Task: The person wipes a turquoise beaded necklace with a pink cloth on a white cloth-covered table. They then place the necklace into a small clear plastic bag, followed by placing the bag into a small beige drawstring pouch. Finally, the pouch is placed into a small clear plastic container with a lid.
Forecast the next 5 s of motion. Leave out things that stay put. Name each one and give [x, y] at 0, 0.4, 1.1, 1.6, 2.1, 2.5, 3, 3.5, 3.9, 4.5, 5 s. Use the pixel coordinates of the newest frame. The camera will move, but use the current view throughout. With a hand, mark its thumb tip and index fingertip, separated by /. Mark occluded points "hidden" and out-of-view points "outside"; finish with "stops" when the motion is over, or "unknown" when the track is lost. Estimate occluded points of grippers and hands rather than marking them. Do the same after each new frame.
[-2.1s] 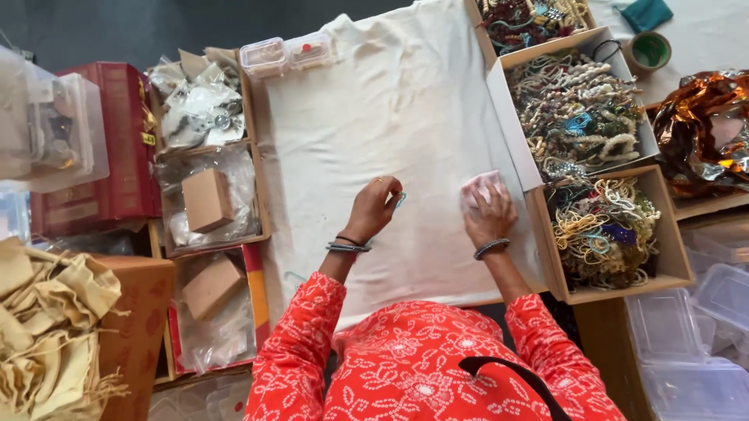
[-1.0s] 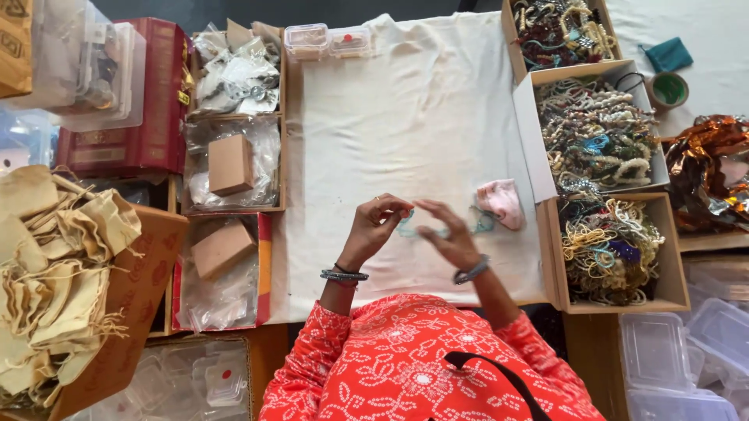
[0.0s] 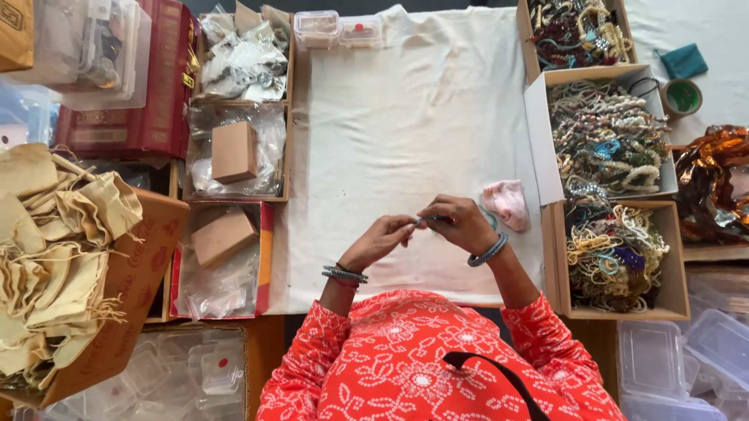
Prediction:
turquoise beaded necklace: [424, 221] [429, 223] [413, 215] [407, 214] [422, 218] [413, 208] [394, 194] [422, 225] [406, 207] [420, 219] [407, 214]
left hand: [413, 225]/[424, 225] [412, 224]/[422, 236] [379, 195]/[392, 187] [400, 205]/[404, 191] [419, 223]/[423, 218] [400, 214]/[415, 214] [384, 203]/[395, 179] [416, 229]/[427, 231] [390, 210]/[412, 196] [413, 225]/[423, 216] [398, 217]/[417, 210]
right hand: [426, 222]/[421, 215] [428, 221]/[423, 211] [415, 230]/[418, 219] [414, 231]/[421, 232] [422, 210]/[431, 216] [431, 204]/[427, 207] [414, 240]/[422, 241] [430, 218]/[430, 208] [424, 219]/[420, 214] [427, 219]/[427, 210] [426, 218]/[419, 212]

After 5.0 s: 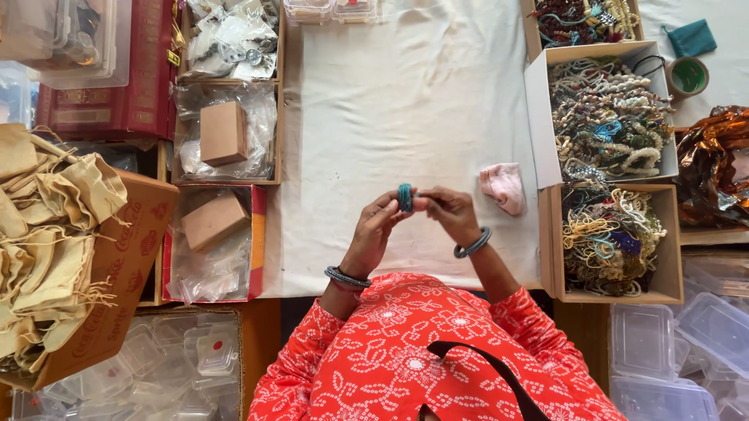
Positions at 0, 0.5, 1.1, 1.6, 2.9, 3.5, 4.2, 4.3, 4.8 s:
turquoise beaded necklace: [405, 198] [405, 194] [415, 210] [403, 216] [402, 214] [404, 212] [397, 223] stops
left hand: [395, 202]/[415, 194] [403, 207]/[411, 192] [410, 214]/[422, 218] [397, 201]/[409, 209] [390, 201]/[402, 209] [392, 202]/[403, 208] [397, 210]/[404, 217] stops
right hand: [424, 202]/[418, 196] [412, 218]/[410, 208] [419, 212]/[410, 199] [410, 206]/[404, 199] [398, 221]/[395, 213] [410, 210]/[413, 209] [405, 214]/[400, 208] stops

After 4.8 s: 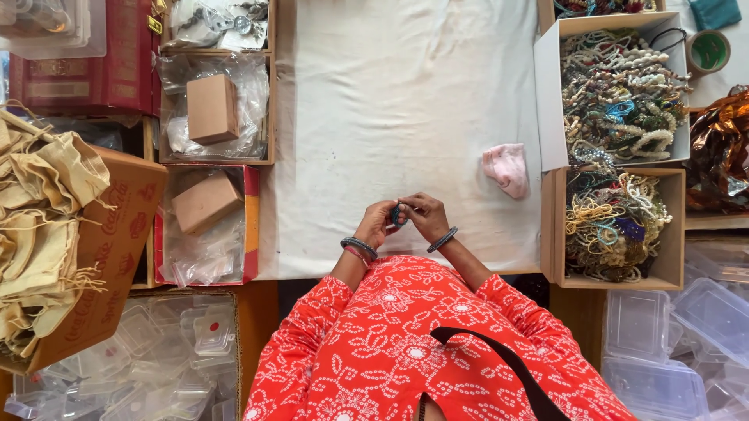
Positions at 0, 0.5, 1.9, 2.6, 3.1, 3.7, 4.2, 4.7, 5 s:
turquoise beaded necklace: [396, 214] [400, 204] [406, 154] stops
small clear plastic bag: hidden hidden hidden hidden hidden hidden hidden [178, 270] [249, 220]
left hand: [396, 200]/[399, 205] [397, 190]/[400, 192] [407, 164]/[400, 144] [294, 235]/[292, 231] [122, 313]/[133, 314] [99, 331]/[108, 337] [163, 312]/[169, 316] [185, 280]/[185, 280] [241, 229]/[246, 232]
right hand: [401, 205]/[398, 199] [403, 192]/[401, 185] [418, 155]/[419, 142] [411, 175]/[406, 165] [421, 162]/[417, 158] [419, 161]/[416, 157] [422, 159]/[417, 151] [427, 155]/[424, 149] [403, 171]/[403, 162]

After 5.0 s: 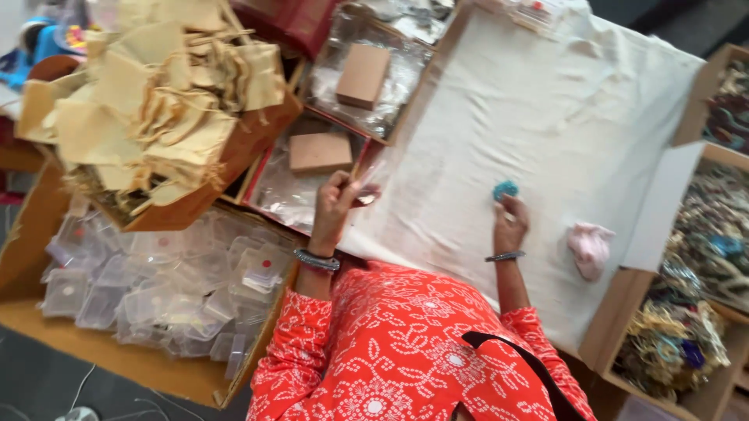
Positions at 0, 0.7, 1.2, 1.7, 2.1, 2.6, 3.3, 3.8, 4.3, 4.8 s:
small clear plastic bag: [369, 178] [490, 209] [499, 233] [499, 236] [503, 236] [508, 231] [502, 226] [502, 224] [504, 224] [516, 222]
left hand: [358, 182]/[359, 186] [484, 239]/[485, 188] [504, 259]/[515, 210] [500, 260]/[520, 214] [504, 253]/[523, 214] [510, 250]/[514, 215] [505, 225]/[502, 225] [504, 222]/[502, 223] [502, 216]/[498, 220] [509, 251]/[532, 195]
right hand: [499, 204]/[503, 196] [498, 223]/[496, 218] [501, 239]/[500, 234] [507, 239]/[499, 236] [514, 238]/[506, 239] [518, 233]/[510, 235] [508, 221]/[499, 224] [506, 221]/[502, 221] [517, 217]/[516, 224] [521, 221]/[520, 215]

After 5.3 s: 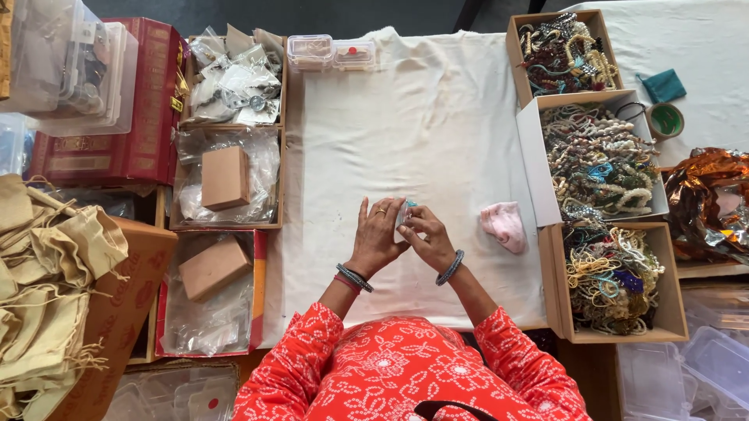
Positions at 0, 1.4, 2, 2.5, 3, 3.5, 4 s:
turquoise beaded necklace: [408, 207] [408, 207] [407, 211] [408, 215] [421, 215] [406, 231] [407, 234]
small clear plastic bag: [403, 223] [403, 223] [380, 227] [380, 229] [383, 232] [395, 236] [400, 238]
left hand: [411, 239]/[403, 200] [419, 233]/[398, 201] [396, 237]/[373, 207] [396, 239]/[375, 210] [397, 244]/[379, 213] [402, 247]/[392, 216] [401, 251]/[394, 221]
right hand: [401, 230]/[400, 225] [401, 235]/[402, 213] [419, 218]/[405, 198] [412, 219]/[413, 213] [421, 220]/[422, 214] [413, 237]/[408, 231] [408, 240]/[407, 237]

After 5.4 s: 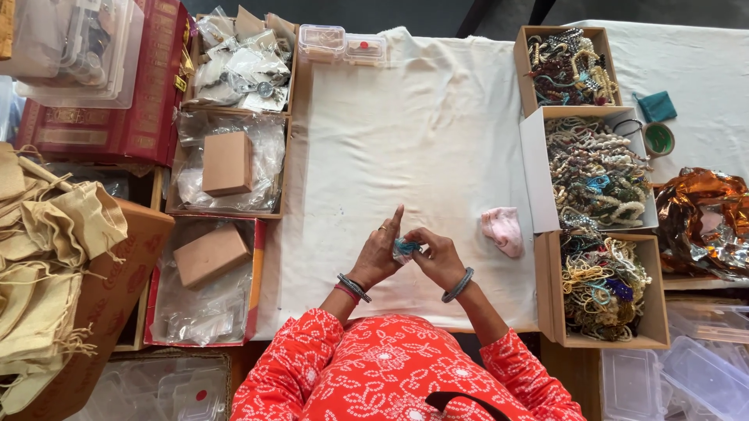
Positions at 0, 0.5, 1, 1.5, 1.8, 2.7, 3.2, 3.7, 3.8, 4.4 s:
turquoise beaded necklace: [405, 248] [408, 248] [415, 245] [413, 243] [407, 242] [403, 244] [397, 250] [395, 265] [400, 265] [419, 267]
small clear plastic bag: [404, 249] [407, 249] [411, 248] [410, 243] [405, 242] [394, 242] [395, 245] [396, 257] [404, 259] [423, 261]
left hand: [410, 254]/[399, 203] [412, 252]/[405, 207] [415, 267]/[408, 209] [399, 247]/[395, 250] [398, 245]/[394, 250] [402, 246]/[401, 245] [399, 247]/[397, 250] [391, 248]/[387, 244] [386, 243]/[382, 234] [409, 259]/[411, 259]
right hand: [413, 251]/[407, 235] [407, 246]/[407, 239] [409, 248]/[408, 245] [405, 245]/[411, 231] [405, 251]/[409, 228] [411, 247]/[411, 239] [411, 247]/[416, 238] [406, 259]/[403, 253] [415, 262]/[410, 257] [440, 260]/[437, 256]

